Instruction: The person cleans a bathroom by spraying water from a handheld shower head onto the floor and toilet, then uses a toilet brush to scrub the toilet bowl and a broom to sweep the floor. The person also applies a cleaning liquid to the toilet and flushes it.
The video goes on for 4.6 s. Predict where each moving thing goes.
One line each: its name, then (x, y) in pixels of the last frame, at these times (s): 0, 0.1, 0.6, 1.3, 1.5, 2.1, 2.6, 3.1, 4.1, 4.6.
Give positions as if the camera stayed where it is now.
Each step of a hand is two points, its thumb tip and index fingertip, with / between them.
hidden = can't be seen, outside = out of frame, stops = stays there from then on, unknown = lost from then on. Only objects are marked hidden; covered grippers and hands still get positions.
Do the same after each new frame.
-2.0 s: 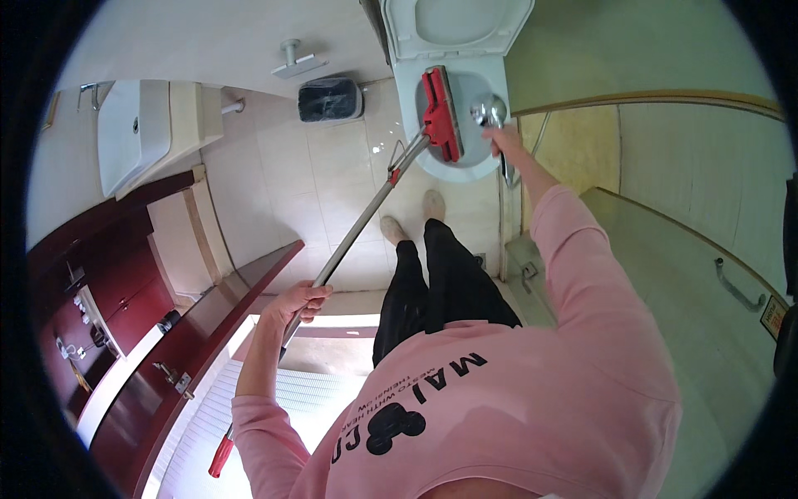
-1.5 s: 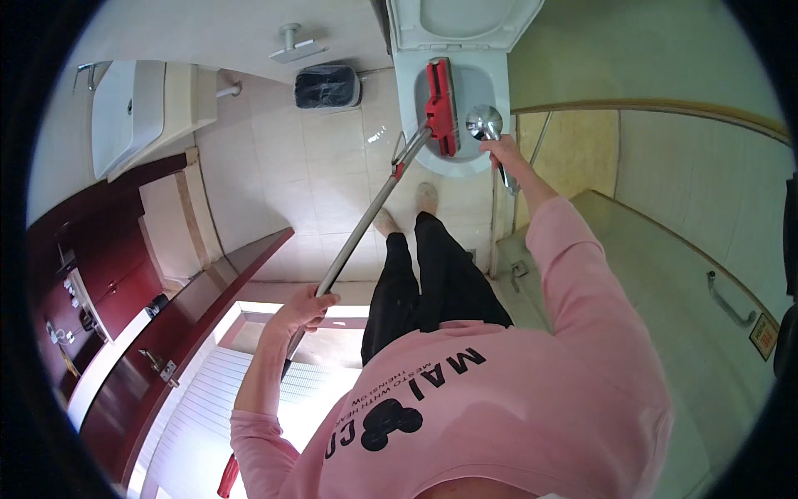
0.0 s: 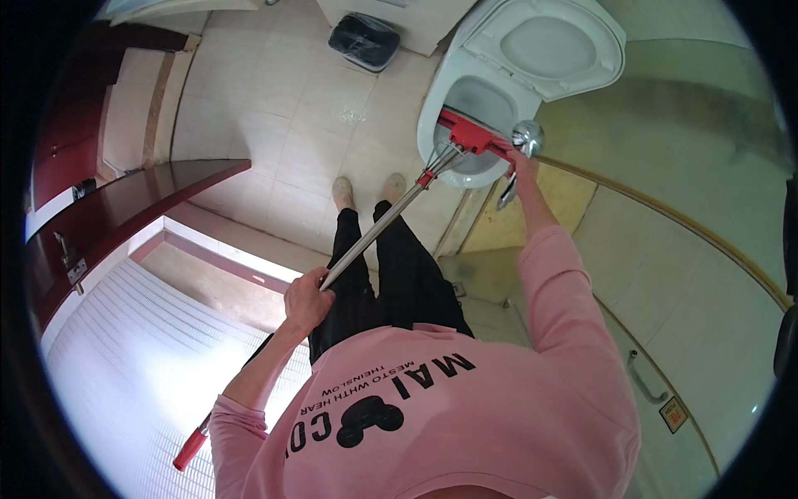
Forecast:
red sponge mop with metal pole: (380, 227) (380, 225) (386, 227) (392, 248) (396, 247) (387, 239) (390, 243) (401, 225) (407, 229) (406, 231)
chrome handheld shower head: (527, 142) (528, 143) (520, 132) (451, 131) (463, 117) (457, 119) (478, 103) (476, 108) (501, 108) (557, 142)
left hand: (327, 294)/(327, 274) (328, 291)/(328, 273) (332, 315)/(330, 299) (321, 376)/(333, 377) (331, 380)/(344, 378) (337, 362)/(353, 357) (342, 367)/(353, 370) (339, 366)/(348, 371) (352, 383)/(350, 366) (347, 376)/(342, 365)
right hand: (508, 147)/(510, 155) (507, 146)/(510, 154) (508, 146)/(510, 150) (462, 149)/(470, 146) (464, 138)/(479, 138) (449, 139)/(465, 139) (469, 124)/(484, 127) (471, 118)/(482, 125) (485, 124)/(494, 125) (533, 141)/(536, 150)

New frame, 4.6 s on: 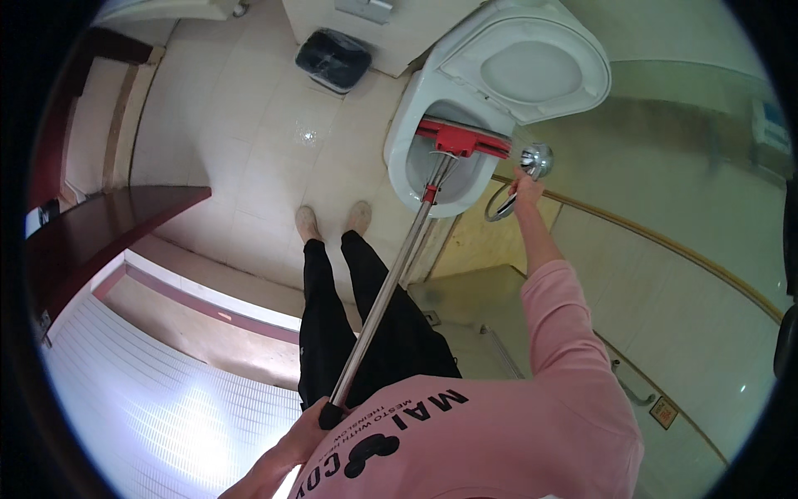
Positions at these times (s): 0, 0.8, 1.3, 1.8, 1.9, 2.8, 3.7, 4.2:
red sponge mop with metal pole: (399, 267) (442, 284) (483, 313) (492, 386) (476, 400) (169, 366) (180, 367) (192, 374)
chrome handheld shower head: (535, 165) (506, 173) (525, 219) (517, 223) (515, 224) (304, 279) (259, 215) (285, 157)
left hand: (358, 427)/(347, 415) (311, 368)/(296, 352) (312, 378)/(303, 362) (284, 433)/(284, 421) (268, 444)/(271, 432) (179, 366)/(179, 366) (203, 354)/(199, 348) (207, 356)/(205, 352)
right hand: (511, 164)/(514, 173) (489, 183)/(491, 191) (506, 221)/(504, 229) (500, 226)/(499, 233) (496, 229)/(496, 237) (315, 296)/(318, 281) (258, 243)/(262, 231) (281, 195)/(295, 191)

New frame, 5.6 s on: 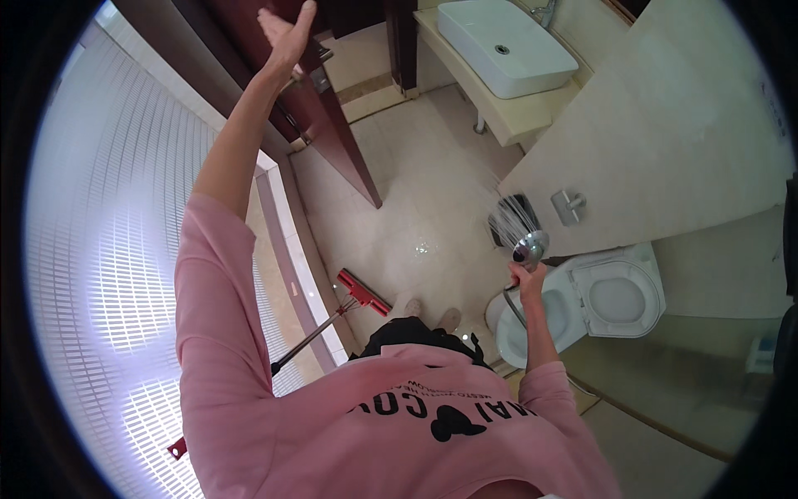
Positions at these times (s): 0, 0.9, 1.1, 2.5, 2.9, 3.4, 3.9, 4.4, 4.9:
red sponge mop with metal pole: (309, 339) (309, 339) (309, 339) (298, 332) (350, 359) (409, 358) (408, 349) (432, 369) (416, 400)
chrome handheld shower head: (530, 249) (529, 260) (524, 261) (531, 241) (536, 262) (525, 275) (530, 287) (599, 286) (599, 296)
dark red wooden door: (305, 81) (360, 97) stops
left hand: (307, 5)/(258, 13) (355, 324)/(353, 328) (355, 300)/(357, 307) (280, 356)/(262, 350) (320, 359)/(317, 357) (361, 371)/(356, 369) (356, 360)/(354, 359) (380, 376)/(373, 371) (307, 375)/(299, 374)
right hand: (513, 264)/(514, 269) (510, 274)/(516, 274) (508, 275)/(514, 274) (519, 259)/(523, 263) (530, 281)/(533, 283) (521, 291)/(523, 293) (529, 302)/(530, 305) (588, 297)/(589, 299) (591, 316)/(593, 315)

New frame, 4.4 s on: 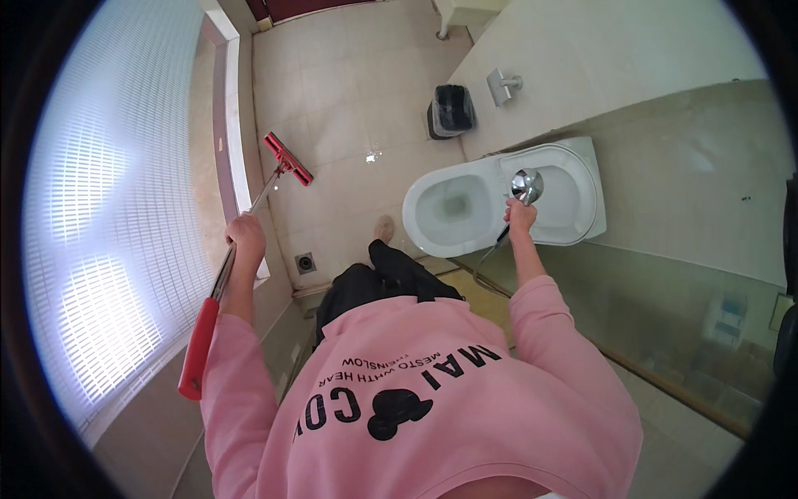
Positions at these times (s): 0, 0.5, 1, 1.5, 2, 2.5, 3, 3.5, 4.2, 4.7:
red sponge mop with metal pole: (253, 210) (200, 203) (313, 230) (330, 299) (333, 277) (330, 224) (326, 174) (308, 201) (308, 226) (363, 311)
chrome handheld shower head: (526, 190) (511, 193) (483, 182) (474, 179) (475, 182) (469, 197) (456, 214) (491, 190) (490, 197) (502, 215)
left hand: (244, 228)/(241, 222) (161, 203)/(158, 204) (290, 248)/(291, 246) (318, 327)/(313, 316) (309, 296)/(306, 294) (300, 259)/(296, 256) (300, 203)/(294, 206) (292, 233)/(287, 232) (297, 254)/(291, 252) (350, 336)/(343, 331)
right hand: (509, 199)/(511, 202) (496, 215)/(500, 215) (477, 204)/(479, 205) (469, 201)/(470, 199) (469, 206)/(470, 203) (473, 221)/(475, 221) (464, 236)/(466, 236) (478, 208)/(482, 213) (479, 219)/(482, 225) (490, 236)/(492, 242)

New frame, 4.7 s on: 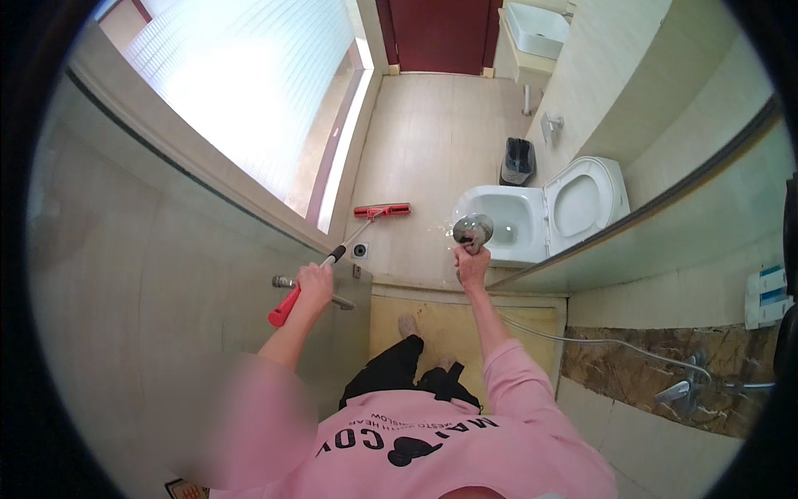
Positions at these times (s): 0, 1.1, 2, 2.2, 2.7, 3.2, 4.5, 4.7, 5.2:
red sponge mop with metal pole: (337, 254) (376, 277) (383, 273) (395, 280) (388, 242) (370, 156) hidden hidden (373, 156)
chrome handheld shower head: (473, 233) (441, 344) (543, 388) (523, 384) (552, 422) (484, 452) (413, 424) (439, 432) (519, 461)
left hand: (324, 276)/(322, 272) (341, 275)/(341, 270) (350, 251)/(357, 246) (366, 265)/(367, 257) (326, 192)/(334, 182) (344, 48)/(336, 42) (483, 9)/(478, 2) (442, 5)/outside (354, 31)/(349, 31)
right hand: (458, 247)/(459, 253) (445, 359)/(449, 353) (533, 399)/(535, 400) (512, 392)/(516, 396) (547, 407)/(542, 410) (497, 442)/(490, 436) (426, 417)/(424, 408) (453, 422)/(449, 415) (523, 444)/(519, 444)

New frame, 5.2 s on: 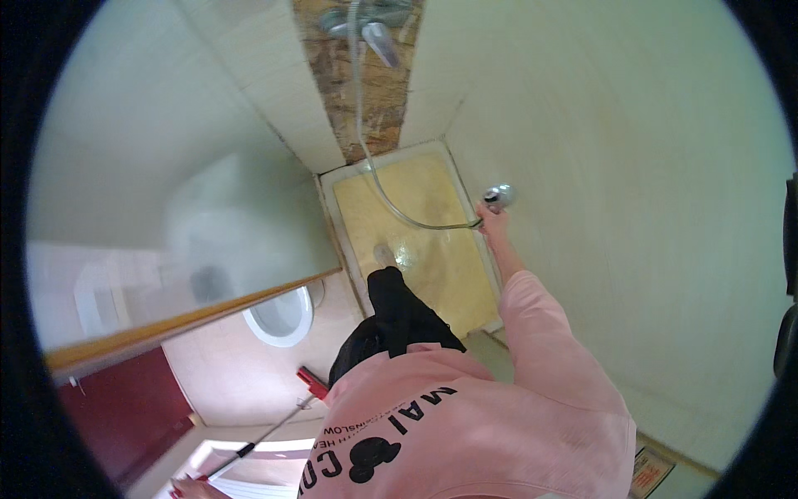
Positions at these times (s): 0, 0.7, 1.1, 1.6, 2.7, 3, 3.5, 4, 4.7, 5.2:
red sponge mop with metal pole: (247, 449) (228, 488) (234, 454) (268, 475) (293, 482) (270, 486) (261, 487) (299, 498) (241, 425) (213, 372)
chrome handheld shower head: (496, 200) (385, 157) (406, 115) (366, 91) (334, 19) (351, 12) (362, 28) hidden hidden hidden
left hand: (169, 484)/(172, 486) outside outside (251, 493)/(247, 492) (298, 471)/(296, 471) (271, 482)/(267, 483) (267, 484)/(274, 476) outside (155, 402)/(159, 402) (65, 347)/(66, 350)
right hand: (473, 204)/(477, 207) (379, 181)/(385, 175) (392, 124)/(400, 128) (385, 104)/(391, 90) outside outside (373, 166)/(370, 160) (304, 294)/(307, 289) (140, 338)/(140, 333) (217, 367)/(218, 369)

